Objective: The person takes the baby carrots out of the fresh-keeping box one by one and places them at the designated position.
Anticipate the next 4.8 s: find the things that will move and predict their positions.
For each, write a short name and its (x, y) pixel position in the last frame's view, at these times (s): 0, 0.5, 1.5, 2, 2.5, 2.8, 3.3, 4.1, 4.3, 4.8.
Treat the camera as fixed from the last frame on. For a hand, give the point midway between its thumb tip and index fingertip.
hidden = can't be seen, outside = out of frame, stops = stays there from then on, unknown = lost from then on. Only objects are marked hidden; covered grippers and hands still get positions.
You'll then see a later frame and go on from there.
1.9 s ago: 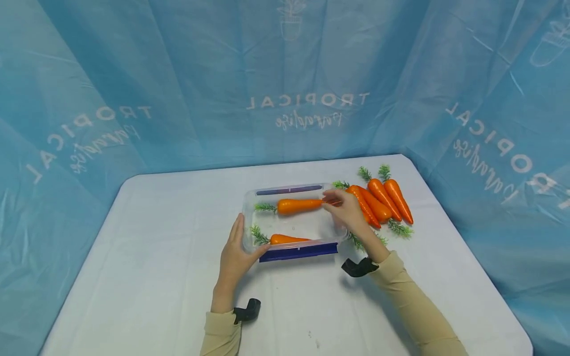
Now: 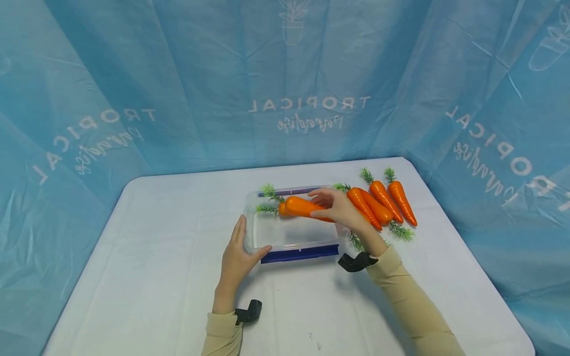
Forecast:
orange toy carrot with green leaves: (300, 207) (362, 214) (371, 261) stops
orange toy carrot with green leaves: (282, 209) (282, 209) (282, 209) (282, 209) (282, 209) (293, 210) (295, 216) (350, 199) (374, 211) (406, 237)
right hand: (304, 205) (363, 214) (373, 250) (321, 199) (295, 198) (293, 205) (297, 213) (348, 200) (374, 211) (404, 238)

